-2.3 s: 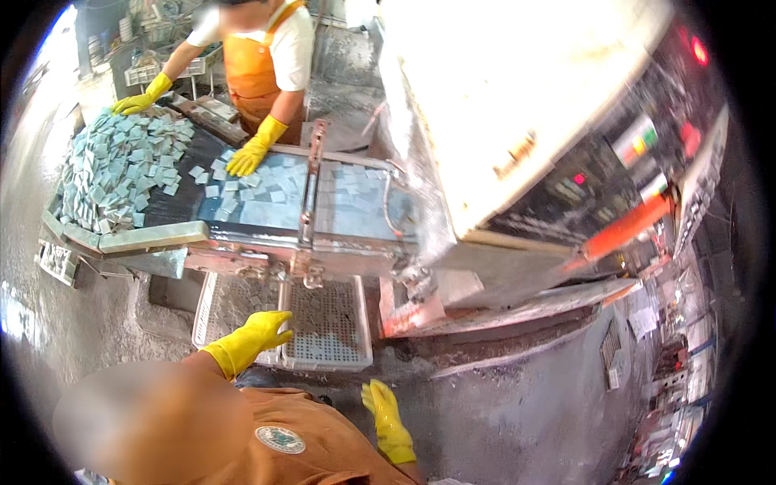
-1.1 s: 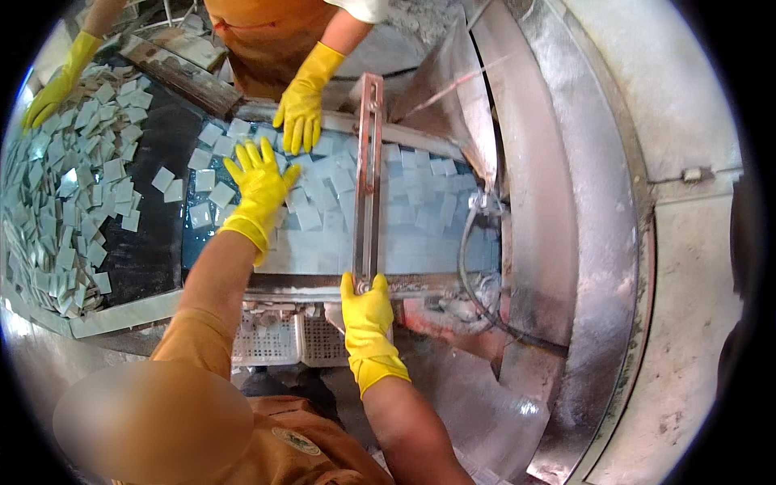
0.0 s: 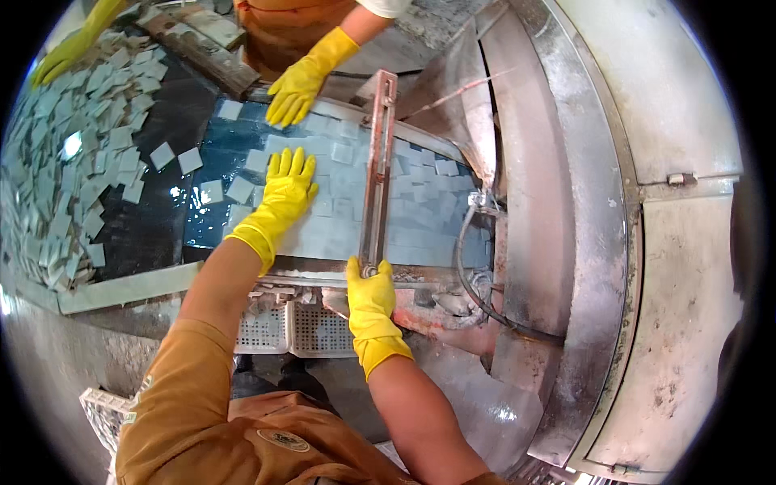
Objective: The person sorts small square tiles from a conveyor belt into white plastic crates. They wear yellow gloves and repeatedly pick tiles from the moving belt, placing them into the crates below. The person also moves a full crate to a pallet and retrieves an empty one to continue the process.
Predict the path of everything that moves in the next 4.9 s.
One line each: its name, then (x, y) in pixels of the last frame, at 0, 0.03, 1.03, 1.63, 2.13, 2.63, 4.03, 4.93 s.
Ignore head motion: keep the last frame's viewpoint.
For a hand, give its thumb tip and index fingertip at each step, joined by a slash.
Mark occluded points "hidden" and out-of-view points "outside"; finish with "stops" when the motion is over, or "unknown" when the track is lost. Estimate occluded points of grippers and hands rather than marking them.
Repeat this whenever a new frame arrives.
left hand: (308, 184)/(305, 154) (304, 185)/(305, 157) (289, 173)/(285, 160) (251, 223)/(234, 192) (253, 217)/(258, 194) (218, 221)/(217, 186) (266, 234)/(258, 205) (272, 235)/(272, 217)

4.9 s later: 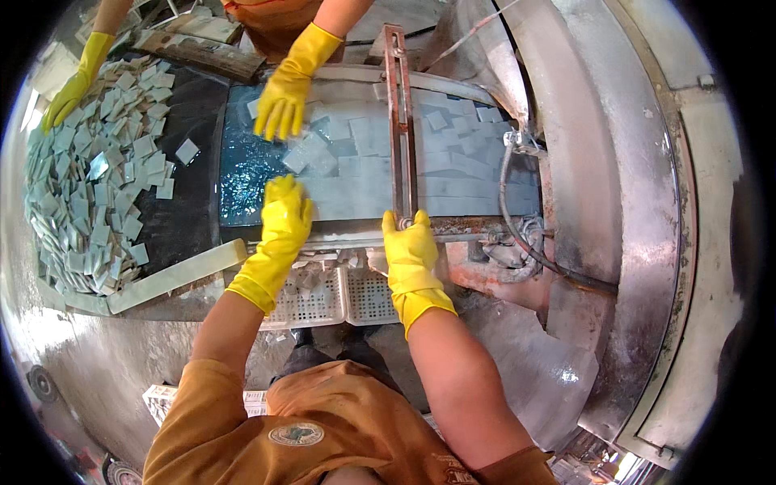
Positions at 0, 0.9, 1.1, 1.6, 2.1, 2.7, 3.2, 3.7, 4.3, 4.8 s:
heap of pale blue square tiles: (97, 173) (97, 173) (100, 170) (81, 189) (98, 185) (113, 175) (108, 172) (118, 167) (112, 182) (112, 182)
left hand: (309, 205)/(305, 187) (47, 201)/(30, 211) (62, 196)/(42, 202) (124, 186)/(99, 167) (104, 257)/(75, 253) (207, 152)/(185, 135) (176, 199)/(169, 170) (228, 215)/(220, 171) (303, 197)/(264, 166) (298, 187)/(280, 161)

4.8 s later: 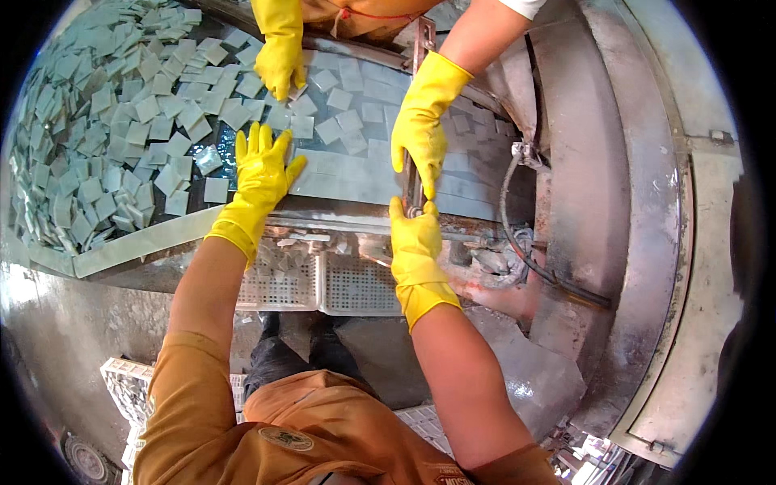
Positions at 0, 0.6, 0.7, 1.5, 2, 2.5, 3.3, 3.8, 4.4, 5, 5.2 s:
left hand: (301, 158)/(287, 128) (315, 201)/(304, 163) (291, 179)/(286, 145) (300, 211)/(299, 168) (262, 179)/(255, 159) (205, 170)/(195, 146) (272, 173)/(284, 161) (287, 189)/(282, 150) (227, 198)/(220, 156) (246, 175)/(241, 145) (258, 154)/(254, 136)

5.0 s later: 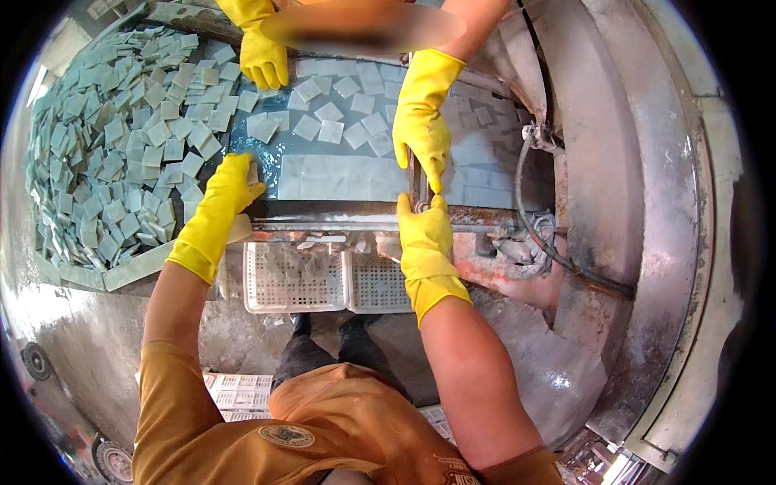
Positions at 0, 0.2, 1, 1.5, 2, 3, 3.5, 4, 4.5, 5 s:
left hand: (260, 186)/(253, 158) (269, 164)/(264, 148) (267, 156)/(272, 142) (254, 185)/(254, 155) (272, 198)/(270, 156) (254, 144)/(231, 116) (221, 153)/(219, 123) (270, 168)/(278, 145) (209, 149)/(216, 129) (292, 170)/(286, 136)

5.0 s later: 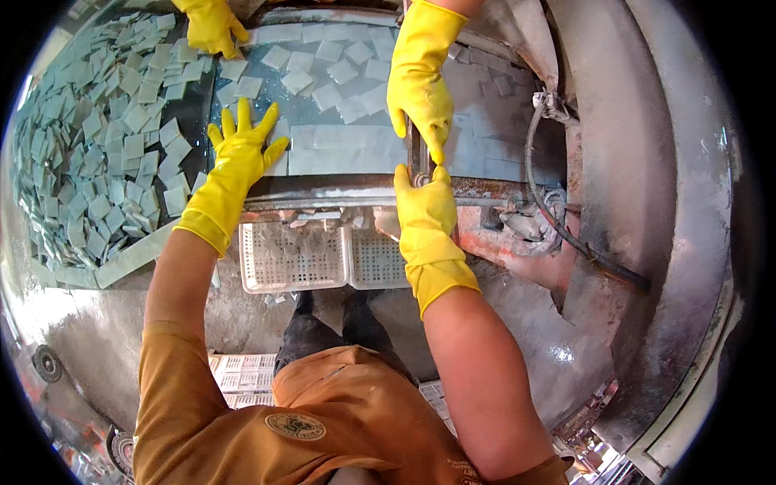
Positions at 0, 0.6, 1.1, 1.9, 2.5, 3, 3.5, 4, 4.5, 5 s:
left hand: (281, 143)/(274, 107) (324, 169)/(289, 131) (278, 180)/(243, 144) (230, 122)/(244, 97) (233, 154)/(243, 129) (200, 152)/(178, 123) (224, 159)/(228, 133) (219, 160)/(212, 120) (174, 148)/(172, 130) (207, 172)/(211, 137)

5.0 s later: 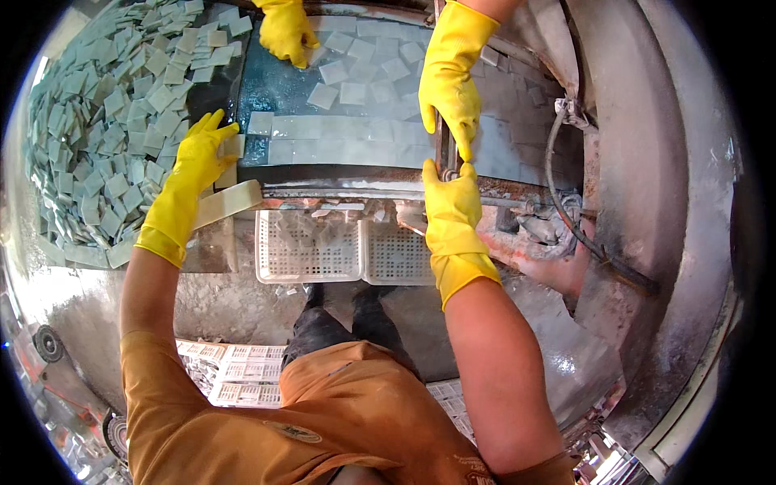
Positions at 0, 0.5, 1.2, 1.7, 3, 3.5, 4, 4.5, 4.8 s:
small square pale blue tile: (489, 56) (489, 56) (489, 56) (489, 56) (489, 56) (489, 56) (492, 63) (503, 184) hidden
left hand: (229, 158)/(235, 125) (237, 173)/(232, 132) (221, 159)/(229, 133) (313, 149)/(289, 108) (318, 192)/(310, 161) (331, 162)/(303, 132) (327, 169)/(303, 139) (340, 164)/(314, 137) (350, 165)/(327, 133)
right hand: (427, 162)/(454, 171) (428, 162)/(455, 172) (429, 165)/(454, 175) (428, 162)/(453, 173) (411, 161)/(436, 152) (488, 131)/(506, 126) (486, 66)/(498, 64) (515, 176)/(508, 160) (299, 206)/(303, 155)

